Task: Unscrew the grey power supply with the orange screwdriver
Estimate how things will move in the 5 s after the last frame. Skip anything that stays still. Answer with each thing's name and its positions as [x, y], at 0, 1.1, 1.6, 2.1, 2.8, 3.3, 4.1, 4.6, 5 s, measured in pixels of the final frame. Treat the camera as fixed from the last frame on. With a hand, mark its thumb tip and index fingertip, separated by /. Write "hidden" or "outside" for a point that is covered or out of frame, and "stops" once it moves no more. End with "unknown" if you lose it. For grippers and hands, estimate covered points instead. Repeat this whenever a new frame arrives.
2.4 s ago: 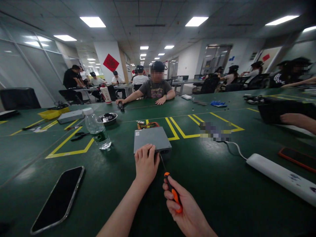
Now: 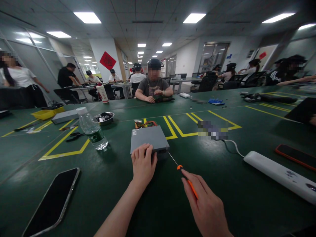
right hand: [185, 184]/[181, 172] [186, 188]/[187, 183] [190, 189]/[191, 173] [191, 190]/[190, 175] [187, 192]/[184, 178] [186, 191]/[181, 177] [190, 187]/[185, 175] [193, 185]/[188, 173] [192, 192]/[186, 176]

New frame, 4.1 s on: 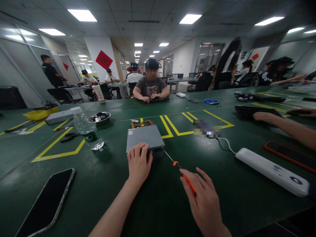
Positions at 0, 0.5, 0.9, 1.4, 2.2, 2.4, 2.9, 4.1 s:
orange and black screwdriver: [180, 169] [181, 169] [180, 173] [174, 176] [173, 173] [171, 174] [168, 175] [162, 178]
right hand: [183, 183]/[179, 172] [186, 180]/[182, 170] [185, 187]/[180, 172] [182, 193]/[168, 188] [179, 202]/[175, 188] [180, 193]/[170, 188] [171, 196]/[165, 188] [169, 203]/[162, 193]

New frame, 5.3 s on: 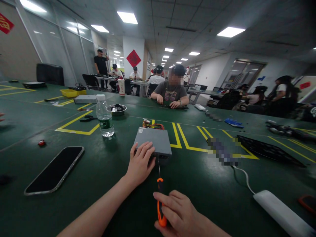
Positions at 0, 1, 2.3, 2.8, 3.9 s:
right hand: [160, 223]/[160, 214] [159, 227]/[159, 212] [160, 224]/[160, 209] [162, 216]/[156, 205] [161, 185]/[159, 190]

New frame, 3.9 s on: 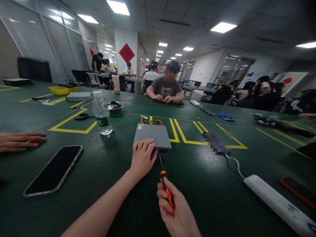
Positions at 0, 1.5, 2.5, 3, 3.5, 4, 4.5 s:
orange and black screwdriver: [165, 180] [175, 184] [178, 180] [178, 179] [177, 179] [182, 175] [182, 176]
right hand: [163, 177]/[161, 181] [174, 178]/[171, 184] [173, 178]/[171, 179] [178, 191]/[177, 177] [174, 192]/[176, 182] [183, 190]/[181, 177] [183, 190]/[181, 178]

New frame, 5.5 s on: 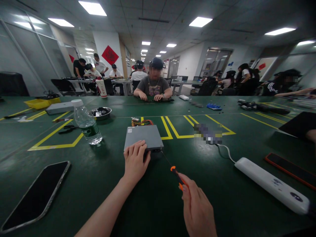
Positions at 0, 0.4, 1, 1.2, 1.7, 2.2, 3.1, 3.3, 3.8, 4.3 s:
orange and black screwdriver: [176, 173] [175, 173] [175, 173] [172, 175] [174, 176] [174, 176] [174, 177] [166, 179] [162, 177] [159, 175]
right hand: [183, 188]/[178, 174] [180, 190]/[176, 176] [181, 189]/[176, 175] [174, 194]/[172, 177] [176, 194]/[174, 176] [176, 191]/[175, 175] [176, 194]/[172, 179] [169, 193]/[165, 179] [164, 193]/[159, 179] [163, 190]/[154, 181]

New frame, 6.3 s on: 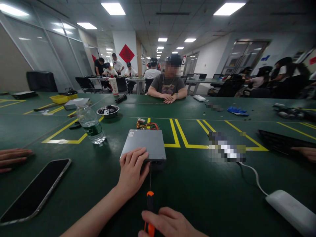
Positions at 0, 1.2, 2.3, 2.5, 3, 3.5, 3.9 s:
orange and black screwdriver: [150, 202] hidden [149, 203] [147, 204] [147, 207] stops

